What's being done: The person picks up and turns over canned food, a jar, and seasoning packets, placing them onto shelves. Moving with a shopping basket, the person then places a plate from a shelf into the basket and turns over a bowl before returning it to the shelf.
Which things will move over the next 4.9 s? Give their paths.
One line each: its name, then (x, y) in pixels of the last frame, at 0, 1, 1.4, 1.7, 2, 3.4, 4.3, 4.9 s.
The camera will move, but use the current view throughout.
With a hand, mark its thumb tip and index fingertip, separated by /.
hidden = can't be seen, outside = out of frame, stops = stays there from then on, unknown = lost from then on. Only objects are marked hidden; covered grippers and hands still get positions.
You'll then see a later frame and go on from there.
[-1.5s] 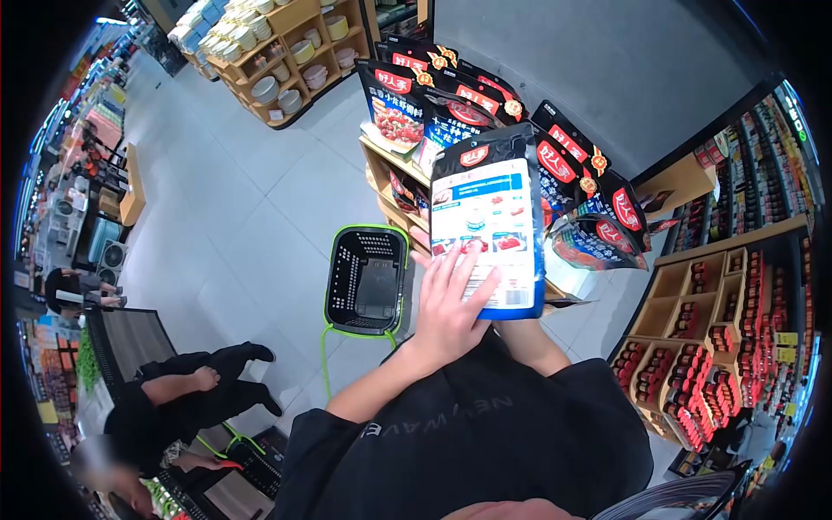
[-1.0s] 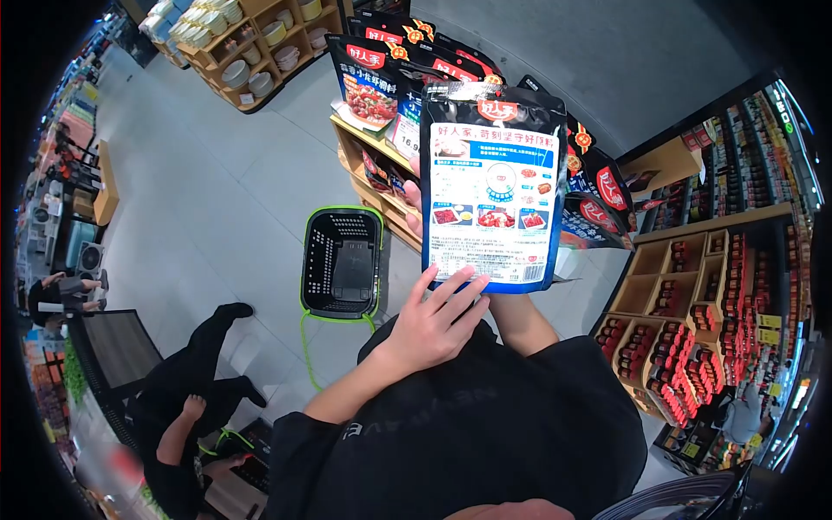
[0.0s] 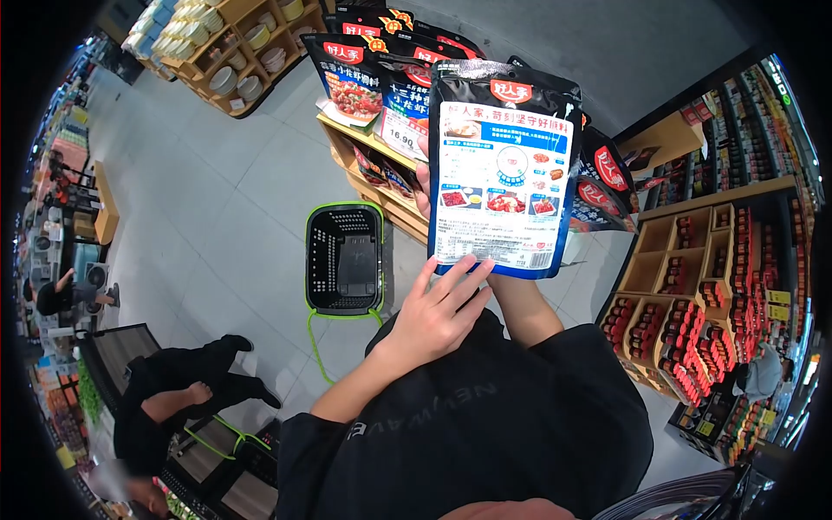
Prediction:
garlic crayfish seasoning packet with orange bottom edge: (503, 169) (411, 191) (405, 202) (416, 208) (457, 177) (483, 149) stops
thirteen-spice seasoning packet with green bottom edge: (412, 97) (412, 97) (412, 97) (412, 97) (412, 97) (412, 97) (298, 85) (290, 179)
left hand: (470, 312)/(485, 292) (421, 262)/(410, 234) (387, 265)/(397, 239) (372, 267)/(380, 244) (374, 268)/(380, 261) (350, 349)/(352, 348) (318, 294)/(316, 288) (261, 265)/(280, 231)
right hand: (508, 150)/(439, 134) (452, 190)/(464, 162) (442, 213)/(431, 199) (435, 237)/(434, 202) (484, 191)/(486, 177) (490, 163)/(527, 142) (343, 39)/(333, 29) (370, 149)/(356, 140)

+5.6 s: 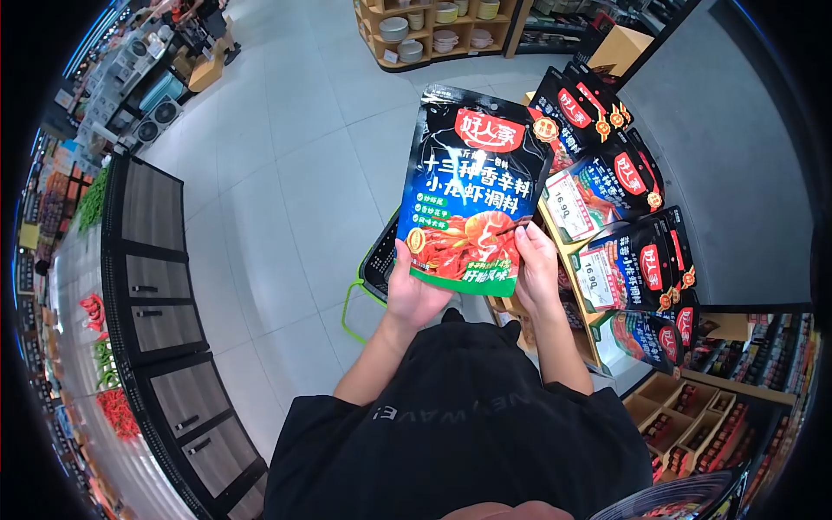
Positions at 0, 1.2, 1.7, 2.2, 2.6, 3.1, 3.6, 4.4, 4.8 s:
thirteen-spice seasoning packet with green bottom edge: (476, 192) (535, 226) (544, 224) (456, 234) (573, 177) (613, 177) (613, 192) (601, 193) (601, 193)
black shopping basket with green handle: (383, 264) (383, 264) (383, 264) (383, 264) (383, 264) (383, 264) (383, 264) (412, 258) (403, 250)
left hand: (397, 236)/(448, 216) (513, 337)/(538, 310) (517, 342)/(538, 306) (433, 264)/(449, 256) (424, 265)/(436, 261) (397, 317)/(399, 318) (376, 343)/(371, 338) (393, 367)/(386, 363) (380, 364)/(370, 348)
right hand: (520, 228)/(504, 219) (534, 212)/(499, 199) (533, 225)/(502, 215) (495, 232)/(516, 210) (600, 200)/(594, 205) (633, 191)/(622, 197) (618, 226)/(619, 231) (411, 323)/(414, 322) (416, 318)/(418, 317)

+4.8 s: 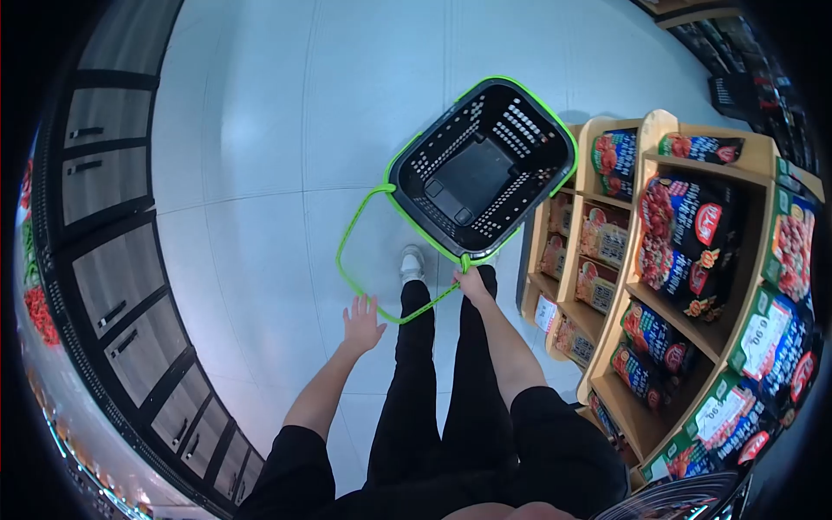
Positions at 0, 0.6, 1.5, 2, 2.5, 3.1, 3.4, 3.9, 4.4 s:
black shopping basket with green handle: (481, 169) (502, 140) (604, 106) (625, 21) outside outside hidden hidden hidden
left hand: (381, 329)/(373, 298) (401, 357)/(382, 359) (544, 353)/(510, 344) (611, 210)/(558, 187) (605, 51)/(547, 42) outside outside outside outside
right hand: (453, 273)/(456, 271) (489, 238)/(490, 238) (530, 342)/(523, 322) (612, 192)/(603, 206) (603, 35)/(598, 61) outside (680, 2)/outside (683, 43)/(681, 47) (697, 19)/(695, 24)

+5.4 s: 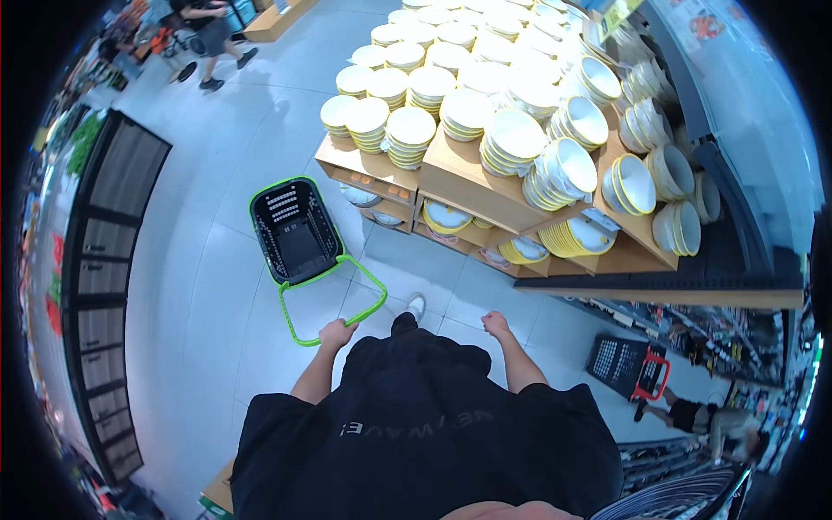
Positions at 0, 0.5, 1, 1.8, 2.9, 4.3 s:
black shopping basket with green handle: (296, 231) (335, 328) (387, 358) (372, 336) (441, 400) (441, 400)
yellow-rimmed plate with tulip pattern: (591, 233) (591, 233) (591, 233) (595, 228) (600, 278) (548, 420)
left hand: (356, 326)/(343, 329) (406, 374)/(392, 381) (442, 392)/(428, 402) (443, 445)/(433, 443) (498, 351)/(491, 338) (538, 396)/(567, 371)
right hand: (481, 318)/(483, 319) (491, 318)/(495, 318) (585, 273)/(579, 274) (601, 244)/(600, 253) (619, 292)/(617, 276) (578, 447)/(560, 413)

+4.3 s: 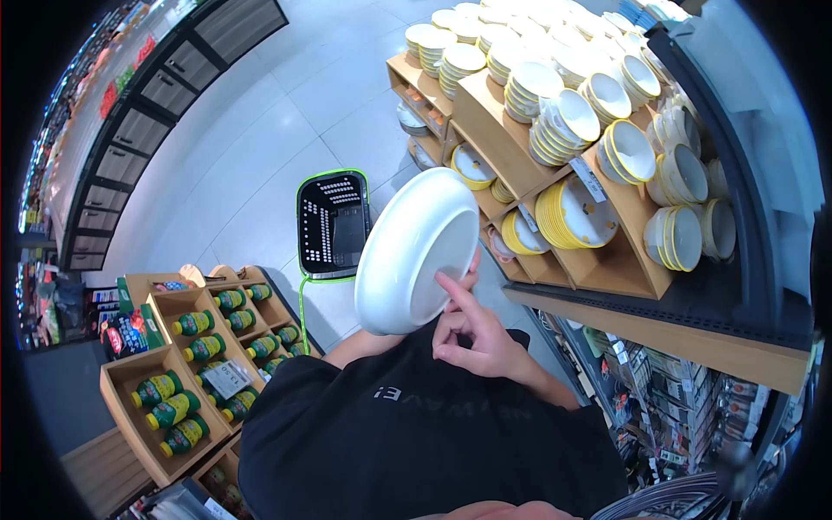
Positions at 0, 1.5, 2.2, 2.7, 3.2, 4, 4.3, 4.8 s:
yellow-rimmed plate with tulip pattern: (417, 251) (501, 241) (431, 279) (423, 277) (425, 270) (481, 259) (490, 252) (416, 195)
left hand: (424, 229)/(473, 237) (466, 282)/(471, 254) (383, 274)/(392, 259) (376, 277)/(385, 257) (381, 275)/(389, 260) (453, 257)/(456, 243) (463, 243)/(465, 228) (405, 225)/(404, 217)
right hand: (441, 352)/(440, 278) (562, 261)/(551, 243) (472, 293)/(463, 286) (464, 302)/(458, 284) (458, 296)/(460, 281) (513, 256)/(510, 235) (515, 244)/(514, 224) (460, 202)/(454, 208)

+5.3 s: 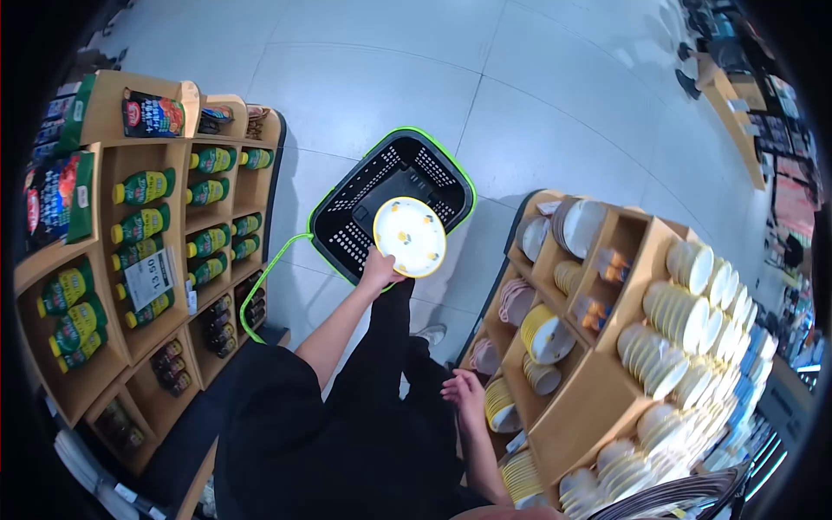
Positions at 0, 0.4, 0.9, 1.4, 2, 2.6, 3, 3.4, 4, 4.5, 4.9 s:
yellow-rimmed plate with tulip pattern: (410, 237) (394, 203) (406, 197) stops
left hand: (391, 258)/(387, 249) (389, 218)/(383, 215) (396, 213)/(392, 207) (391, 213)/(387, 210) (401, 239)/(403, 235) (399, 309)/(400, 311) (504, 405)/(502, 404) (519, 474)/(517, 472) outside outside outside
right hand: (459, 377)/(453, 372) (451, 354)/(444, 353) (444, 336)/(437, 336) (436, 332)/(429, 331) (425, 335)/(418, 333) outside outside outside outside outside outside

